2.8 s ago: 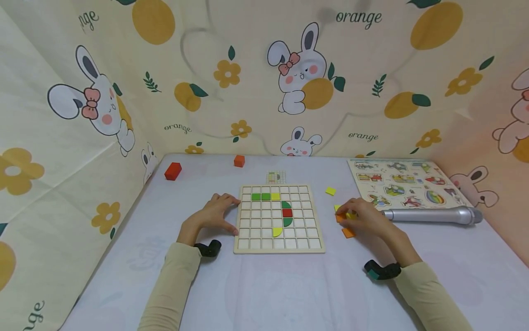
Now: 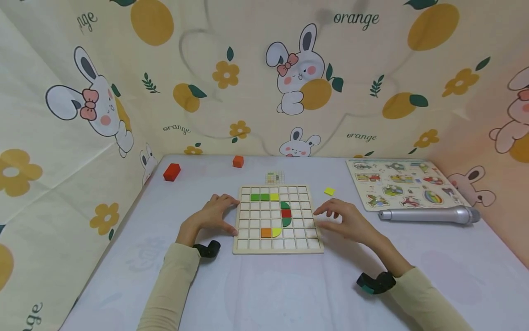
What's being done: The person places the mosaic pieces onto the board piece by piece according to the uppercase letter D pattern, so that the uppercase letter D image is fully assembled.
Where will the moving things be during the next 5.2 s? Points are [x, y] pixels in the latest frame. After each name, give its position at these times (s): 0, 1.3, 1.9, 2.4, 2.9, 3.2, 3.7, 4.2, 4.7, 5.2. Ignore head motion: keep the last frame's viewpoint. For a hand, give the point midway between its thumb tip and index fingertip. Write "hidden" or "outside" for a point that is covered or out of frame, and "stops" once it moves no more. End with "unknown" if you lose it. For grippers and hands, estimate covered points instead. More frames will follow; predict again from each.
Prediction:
orange square tile: hidden [329, 230] [268, 233] [255, 235] stops
yellow square tile: [329, 191] [329, 191] [329, 191] [329, 191] [329, 191] [329, 191] [329, 191] [329, 191] [328, 192] [313, 187]
right hand: [322, 220] [330, 232] [270, 233] [257, 235] [257, 236] [257, 236] [286, 202] [330, 188] [333, 192] [317, 187]

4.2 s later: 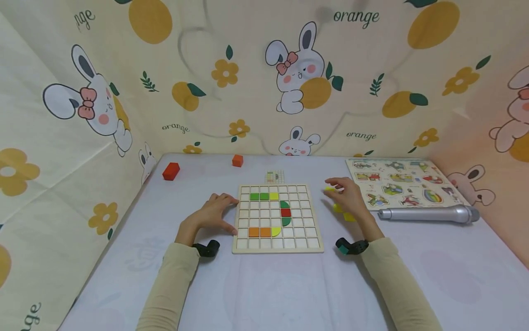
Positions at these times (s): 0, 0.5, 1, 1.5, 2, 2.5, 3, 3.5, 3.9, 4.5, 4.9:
yellow square tile: [329, 189] [328, 191] [313, 186] [272, 197] [255, 221] stops
yellow square tile: [337, 209] [337, 209] [337, 209] [337, 209] [337, 209] [337, 209] [337, 209] [337, 209] [337, 209] [337, 207] [326, 200]
right hand: [329, 187] [333, 191] [317, 186] [276, 197] [259, 222] [259, 224] [267, 209] [309, 198] [336, 200] [340, 207] [330, 200]

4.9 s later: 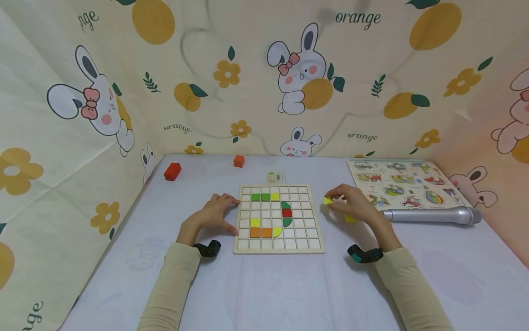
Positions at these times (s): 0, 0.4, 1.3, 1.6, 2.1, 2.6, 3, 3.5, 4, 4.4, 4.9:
yellow square tile: [327, 200] [291, 198] [257, 216] stops
yellow square tile: [350, 219] [350, 219] [350, 219] [350, 219] [350, 219] [350, 219] [350, 219] [350, 219] [349, 217] [339, 213] [297, 200]
right hand: [331, 201] [295, 199] [260, 214] [260, 214] [264, 206] [302, 201] [331, 203] [346, 211] [352, 219] [344, 215] [300, 201]

